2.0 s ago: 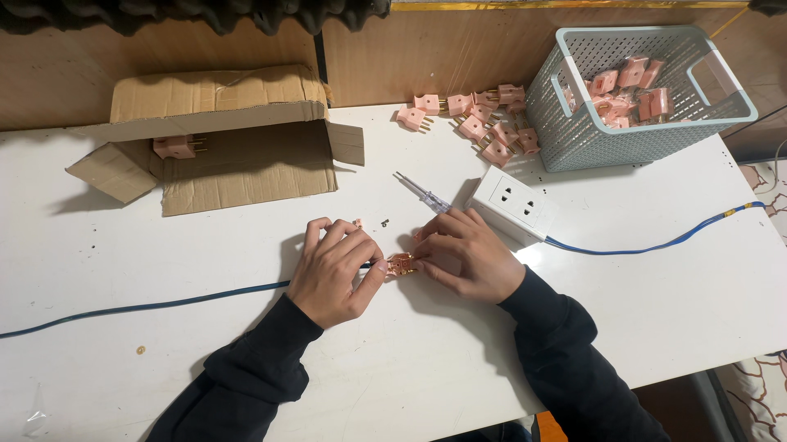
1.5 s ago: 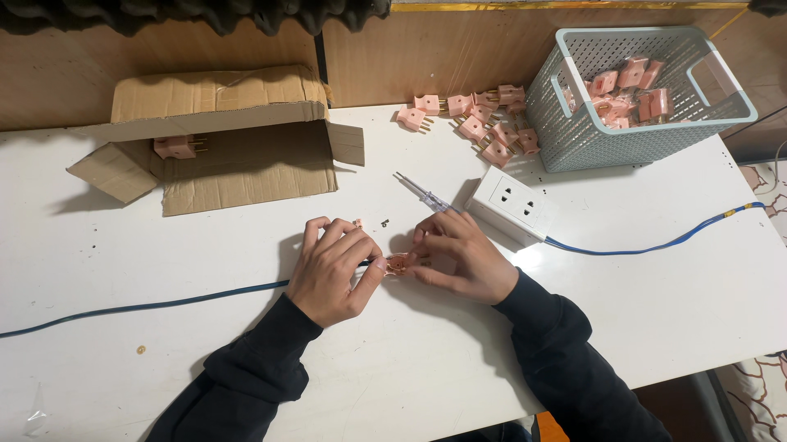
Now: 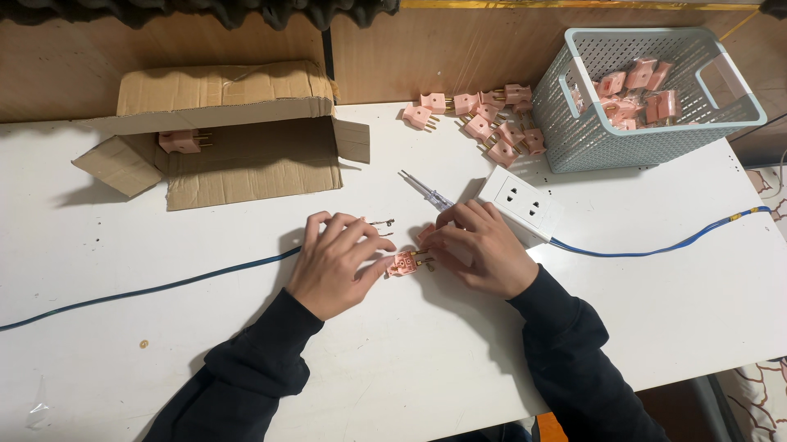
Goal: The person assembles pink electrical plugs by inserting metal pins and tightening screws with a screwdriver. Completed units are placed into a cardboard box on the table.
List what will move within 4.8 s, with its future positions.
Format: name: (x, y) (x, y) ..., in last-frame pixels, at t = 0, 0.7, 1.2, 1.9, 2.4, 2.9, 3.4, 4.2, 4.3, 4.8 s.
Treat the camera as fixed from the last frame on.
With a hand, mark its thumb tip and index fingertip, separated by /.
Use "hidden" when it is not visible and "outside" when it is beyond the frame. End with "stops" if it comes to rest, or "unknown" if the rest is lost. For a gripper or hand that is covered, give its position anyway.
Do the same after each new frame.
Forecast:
open pink plug base: (402, 264) (404, 265) (406, 262) (397, 241) (397, 250) (402, 262) (405, 261) stops
left hand: (391, 259)/(388, 250) (393, 268)/(388, 270) (396, 267)/(396, 263) (389, 259)/(392, 258) (399, 275)/(385, 268) (411, 269)/(412, 250) (422, 263)/(420, 258) (412, 250)/(410, 247) (411, 250)/(410, 245) (409, 254)/(412, 233)
right hand: (427, 252)/(426, 245) (421, 256)/(427, 248) (430, 243)/(430, 238) (436, 237)/(433, 233) (433, 241)/(428, 236) (438, 239)/(431, 235) (441, 233)/(432, 229) (429, 245)/(421, 243) (429, 245)/(421, 242) (417, 249)/(413, 243)

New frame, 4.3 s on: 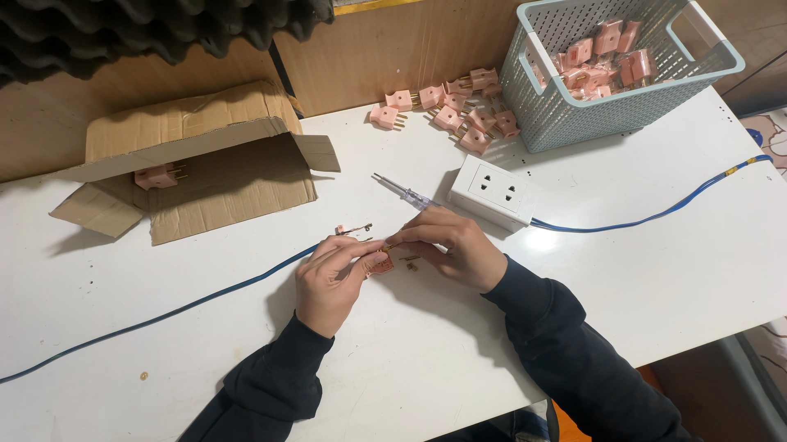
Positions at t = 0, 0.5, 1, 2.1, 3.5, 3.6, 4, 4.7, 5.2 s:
brass plug pin: (411, 259) (411, 259) (411, 259) (411, 259) (411, 259) (409, 257) (408, 258) (404, 261) (395, 273)
left hand: (382, 253)/(381, 248) (384, 257)/(384, 235) (382, 274)/(382, 240) (379, 273)/(379, 257) (380, 273)/(381, 252) (381, 273)/(381, 251) (381, 274)/(379, 251) (380, 274)/(381, 253) (396, 280)/(389, 274)
right hand: (401, 245)/(392, 244) (394, 250)/(389, 244) (390, 255)/(389, 250) (392, 255)/(393, 251) (413, 252)/(412, 241) (417, 257)/(416, 250) (414, 258)/(415, 250) (411, 269)/(411, 263) (393, 281)/(392, 272)

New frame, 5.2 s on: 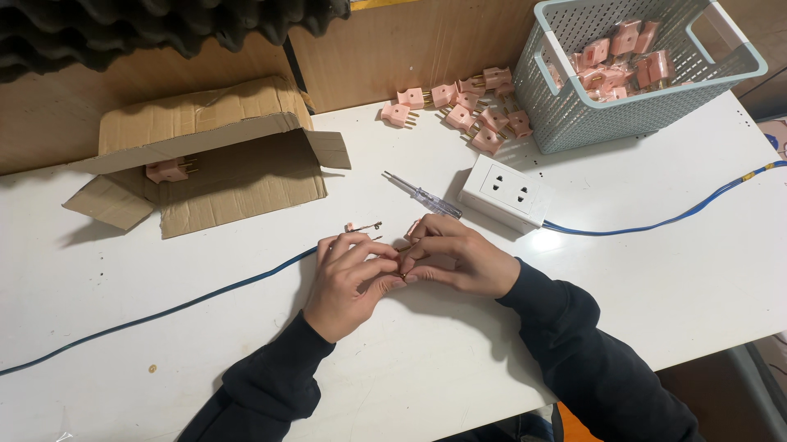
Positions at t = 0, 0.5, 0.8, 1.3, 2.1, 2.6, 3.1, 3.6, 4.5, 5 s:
brass plug pin: (405, 273) (401, 266) (399, 262) (397, 257) (397, 260) (401, 263) hidden hidden hidden hidden
left hand: (406, 280)/(398, 274) (384, 257)/(383, 248) (392, 264)/(396, 257) (391, 262)/(393, 251) (391, 268)/(394, 261) (391, 268)/(393, 262) (397, 270)/(391, 266) (396, 272)/(391, 264) (386, 271)/(382, 246) (391, 261)/(390, 258)
right hand: (404, 281)/(403, 272) (418, 261)/(422, 254) (403, 260)/(401, 257) (399, 254)/(399, 254) (402, 268)/(401, 261) (404, 263)/(401, 260) (403, 263)/(403, 262) (405, 265)/(402, 263) (406, 267)/(411, 262) (394, 257)/(389, 255)

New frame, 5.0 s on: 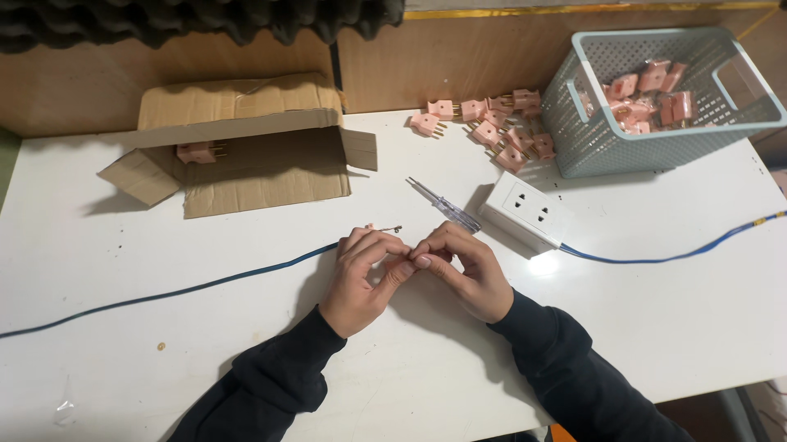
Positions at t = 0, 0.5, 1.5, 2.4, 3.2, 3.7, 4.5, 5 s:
left hand: (413, 264)/(411, 261) (409, 274)/(401, 238) (403, 278)/(398, 243) (402, 279)/(399, 252) (402, 275)/(400, 253) (402, 276)/(398, 241) stops
right hand: (417, 260)/(412, 258) (419, 250)/(419, 246) (411, 262)/(412, 255) (414, 260)/(413, 253) (413, 262)/(413, 255) (414, 261)/(413, 256) (412, 262)/(411, 256) (448, 221)/(454, 209)

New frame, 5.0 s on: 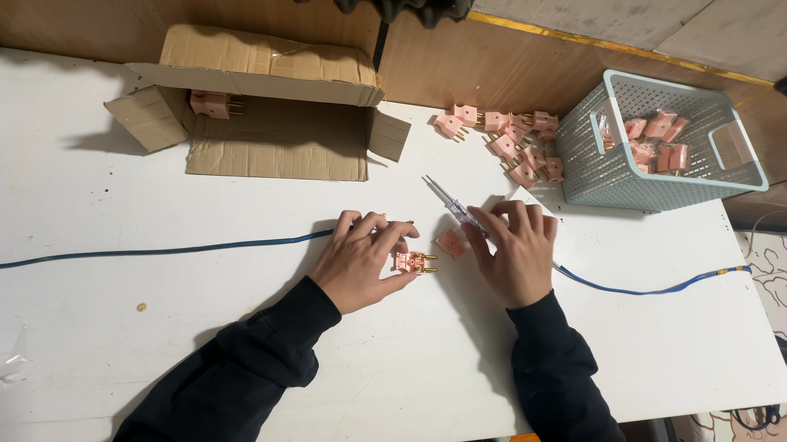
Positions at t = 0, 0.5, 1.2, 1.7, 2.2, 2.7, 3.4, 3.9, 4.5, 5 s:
clear-handled screwdriver: (457, 210) (472, 203) (468, 242) (464, 242) (463, 241) (454, 239) (449, 239) (451, 240) (450, 241) (461, 242)
left hand: (413, 273)/(415, 236) (409, 257)/(412, 241) (423, 260)/(417, 252) (422, 259)/(417, 253) (421, 260)/(410, 256) (423, 263)/(412, 255) (429, 276)/(417, 257) (431, 285)/(417, 255) (425, 281)/(418, 258) (426, 279)/(418, 259)
right hand: (465, 224)/(471, 214) (482, 218)/(489, 205) (471, 246)/(473, 216) (460, 246)/(466, 226) (459, 243)/(478, 218) (467, 243)/(462, 213) (449, 247)/(448, 221) (445, 248)/(453, 218) (447, 249)/(450, 222) (458, 247)/(472, 217)

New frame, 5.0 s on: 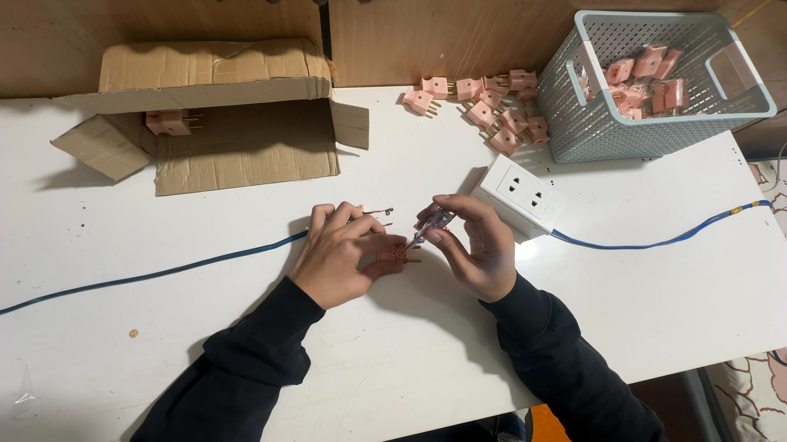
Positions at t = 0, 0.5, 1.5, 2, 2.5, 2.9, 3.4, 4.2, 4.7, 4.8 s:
blue cable with stripped ends: (171, 270) (171, 270) (171, 270) (171, 270) (171, 270) (171, 270) (171, 266) (163, 267) (190, 257) (190, 257)
clear-handled screwdriver: (430, 226) (426, 233) (418, 241) (420, 240) (418, 251) (424, 243) (463, 189) (441, 176) (458, 178) (459, 177)
left hand: (406, 267)/(397, 247) (406, 267)/(397, 247) (398, 265)/(395, 247) (402, 265)/(400, 246) (396, 266)/(391, 253) (392, 265)/(396, 244) (401, 265)/(383, 209) (360, 219)/(357, 206) (415, 269)/(407, 246) (414, 267)/(407, 244)
right hand: (429, 231)/(436, 198) (422, 241)/(425, 213) (413, 251)/(412, 222) (424, 244)/(412, 221) (412, 264)/(410, 233) (434, 247)/(416, 223) (484, 190)/(507, 184) (452, 189)/(456, 177) (464, 181)/(472, 169) (465, 180)/(474, 169)

